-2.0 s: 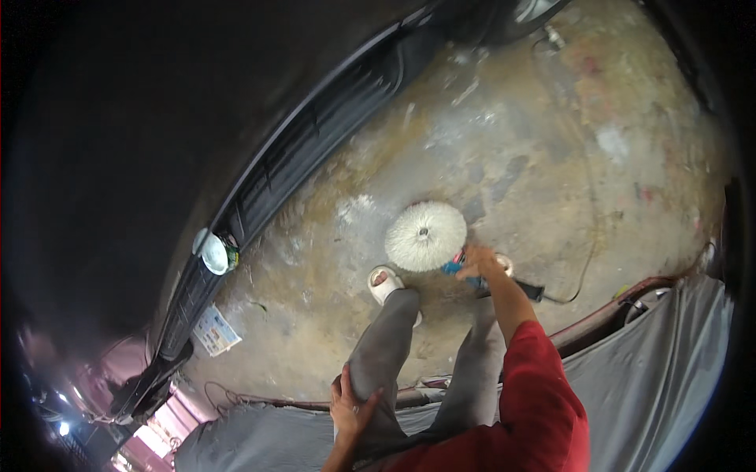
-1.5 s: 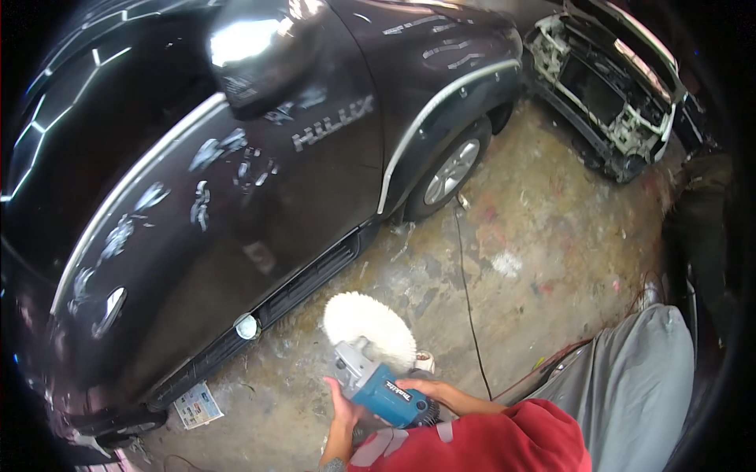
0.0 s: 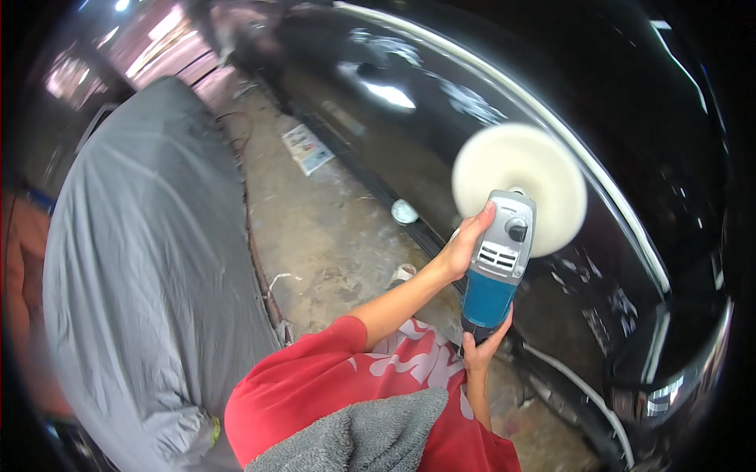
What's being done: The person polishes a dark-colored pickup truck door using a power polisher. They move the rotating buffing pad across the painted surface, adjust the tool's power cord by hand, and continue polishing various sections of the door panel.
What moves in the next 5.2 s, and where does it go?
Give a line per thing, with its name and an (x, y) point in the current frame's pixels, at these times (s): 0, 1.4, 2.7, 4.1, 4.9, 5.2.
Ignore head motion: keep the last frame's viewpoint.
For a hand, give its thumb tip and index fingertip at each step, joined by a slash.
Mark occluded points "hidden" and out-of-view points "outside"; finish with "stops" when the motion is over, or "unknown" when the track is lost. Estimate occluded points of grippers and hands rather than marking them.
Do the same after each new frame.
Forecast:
blue Makita polisher with white wool pad: (506, 236) (435, 197) (412, 222) (520, 291) (520, 259) (540, 278)
left hand: (489, 203)/(514, 217) (401, 151)/(427, 150) (379, 187)/(397, 186) (528, 317)/(522, 288) (531, 276)/(529, 249) (551, 304)/(552, 277)
right hand: (461, 329)/(510, 302) (440, 283)/(483, 251) (432, 287)/(459, 259) (448, 309)/(482, 301) (453, 308)/(494, 293) (463, 314)/(503, 306)

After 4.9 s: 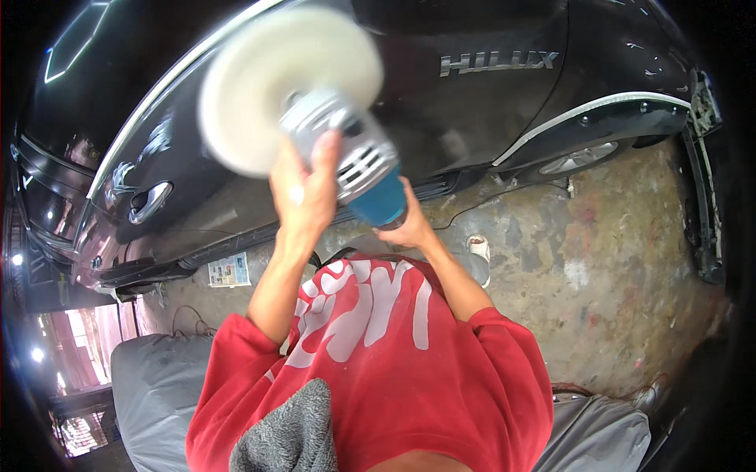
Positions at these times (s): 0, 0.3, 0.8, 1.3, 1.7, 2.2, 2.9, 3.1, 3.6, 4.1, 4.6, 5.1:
blue Makita polisher with white wool pad: (337, 136) (371, 119) (269, 206) (315, 175) (295, 187) (296, 210) (378, 91) (321, 117) (262, 208) (425, 165) (302, 224) (333, 136)
left hand: (330, 134)/(314, 124) (377, 118)/(355, 105) (231, 218)/(245, 196) (262, 184)/(284, 165) (233, 208)/(254, 184) (248, 234)/(266, 207) (306, 72)/(334, 78) (244, 116)/(279, 110) (209, 228)/(230, 203) (381, 168)/(405, 162) (263, 236)/(279, 221) (308, 145)/(305, 124)
right hand: (376, 231)/(384, 178) (389, 223)/(408, 173) (356, 240)/(347, 190) (417, 227)/(410, 161) (411, 227)/(390, 158) (408, 246)/(379, 174) (440, 227)/(463, 158) (411, 233)/(423, 159) (370, 236)/(346, 176) (490, 220)/(491, 166) (374, 235)/(363, 190) (387, 240)/(408, 183)

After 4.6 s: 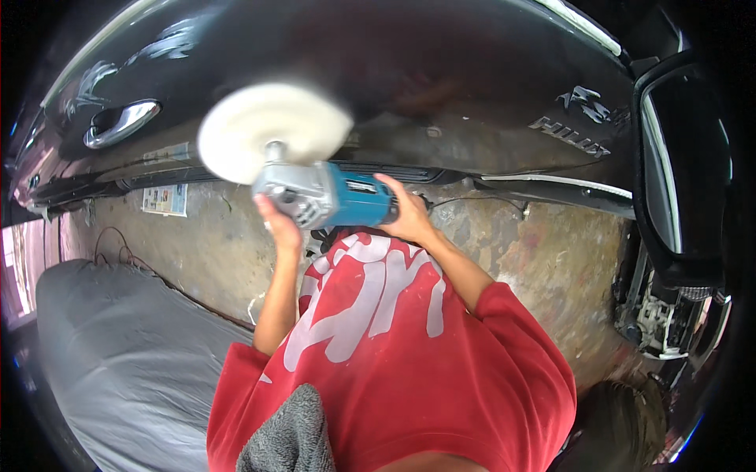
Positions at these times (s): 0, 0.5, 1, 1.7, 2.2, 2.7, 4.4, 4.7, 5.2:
blue Makita polisher with white wool pad: (301, 189) (403, 124) (298, 120) (448, 107) (274, 105) (290, 124) (378, 183) (370, 157) (290, 164)
left hand: (254, 194)/(268, 174) (419, 150)/(399, 107) (242, 132)/(255, 107) (468, 98)/(449, 67) (205, 87)/(235, 59) (225, 131)/(249, 102) (338, 192)/(351, 160) (316, 171)/(339, 138) (226, 180)/(248, 137)
right hand: (374, 221)/(380, 174) (396, 237)/(437, 190) (350, 228)/(392, 171) (384, 231)/(435, 190) (327, 226)/(371, 161) (359, 240)/(386, 170) (453, 258)/(470, 198) (448, 251)/(470, 186) (386, 241)/(402, 176)

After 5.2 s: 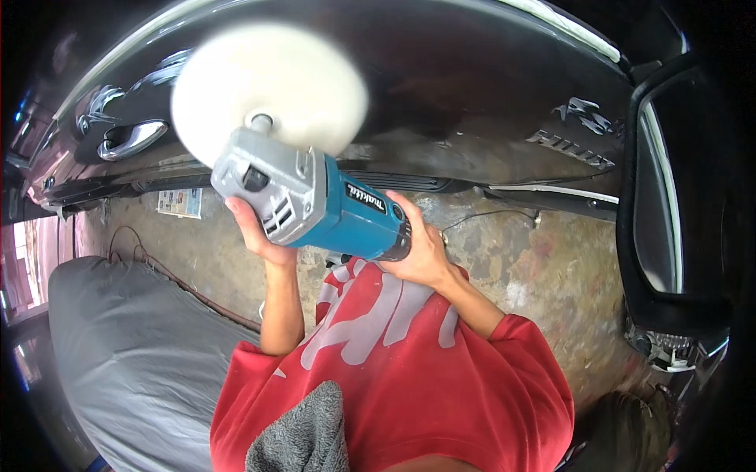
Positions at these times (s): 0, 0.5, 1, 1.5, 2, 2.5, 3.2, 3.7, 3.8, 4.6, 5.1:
blue Makita polisher with white wool pad: (286, 183) (473, 124) (222, 151) (394, 113) (277, 146) (323, 182) (340, 198) (332, 194) (383, 191) (261, 197) (455, 145)
left hand: (225, 201)/(246, 158) (476, 123)/(466, 93) (155, 164)/(183, 121) (361, 132)/(336, 80) (206, 153)/(226, 115) (279, 199)/(292, 165) (301, 209)/(311, 191) (309, 205)/(314, 188) (369, 201)/(368, 185) (215, 204)/(231, 180) (452, 174)/(433, 143)
right hand: (382, 253)/(397, 191) (416, 245)/(465, 203) (327, 248)/(350, 179) (390, 254)/(441, 199) (343, 248)/(381, 184) (399, 241)/(414, 186) (402, 237)/(410, 194) (385, 226)/(394, 187) (412, 229)/(427, 191) (335, 220)/(337, 181) (413, 242)/(448, 209)

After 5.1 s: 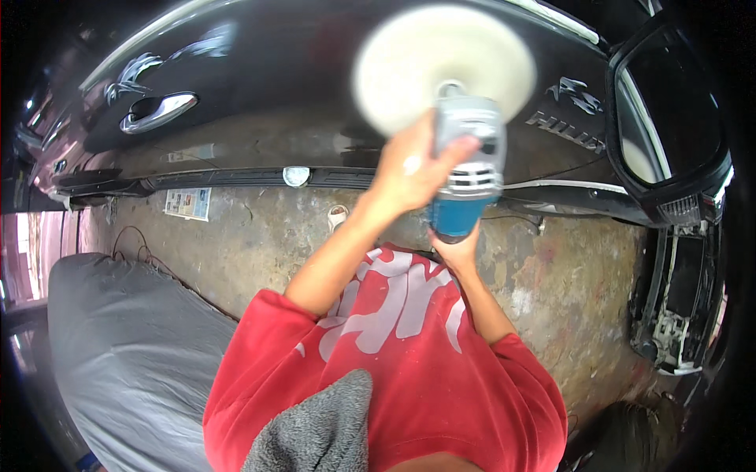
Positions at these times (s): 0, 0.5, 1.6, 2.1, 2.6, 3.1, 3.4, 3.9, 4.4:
blue Makita polisher with white wool pad: (467, 132) (285, 138) (260, 128) (400, 143) (336, 135) (381, 123) (396, 121) (339, 132) (402, 118)
left hand: (467, 143)/(448, 123) (239, 138)/(256, 118) (207, 121)/(232, 100) (387, 157)/(378, 136) unknown
right hand: (427, 231)/(460, 200) (352, 222)/(374, 169) (334, 223)/(359, 166) (420, 233)/(444, 192) (389, 227)/(411, 177) (401, 219)/(435, 173) (406, 215)/(443, 171) (392, 226)/(418, 176) (396, 227)/(436, 183)

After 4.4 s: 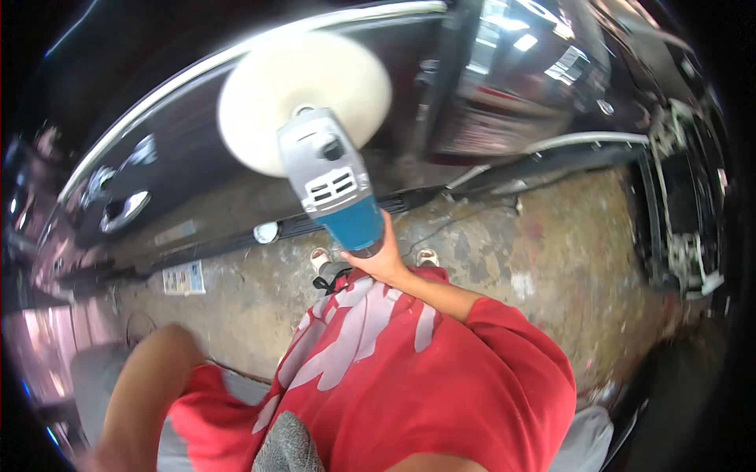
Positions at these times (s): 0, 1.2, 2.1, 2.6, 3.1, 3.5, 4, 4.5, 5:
blue Makita polisher with white wool pad: (324, 159) (235, 174) (277, 144) (264, 223) (216, 200) (217, 190) (264, 235) (248, 240) (245, 243)
left hand: (79, 329)/(53, 250) (198, 220)/(216, 189) (245, 189)/(243, 162) (242, 262)/(254, 230) (195, 245)/(213, 201) (199, 240)/(217, 197) (254, 270)/(263, 233) (239, 277)/(249, 239) (234, 279)/(247, 242)
right hand: (345, 257)/(371, 208) (293, 273)/(314, 210) (320, 260)/(340, 208) (346, 266)/(341, 211) (330, 255)/(310, 169) (336, 237)/(313, 160) (362, 257)/(332, 196) (340, 264)/(309, 205) (338, 270)/(304, 205)

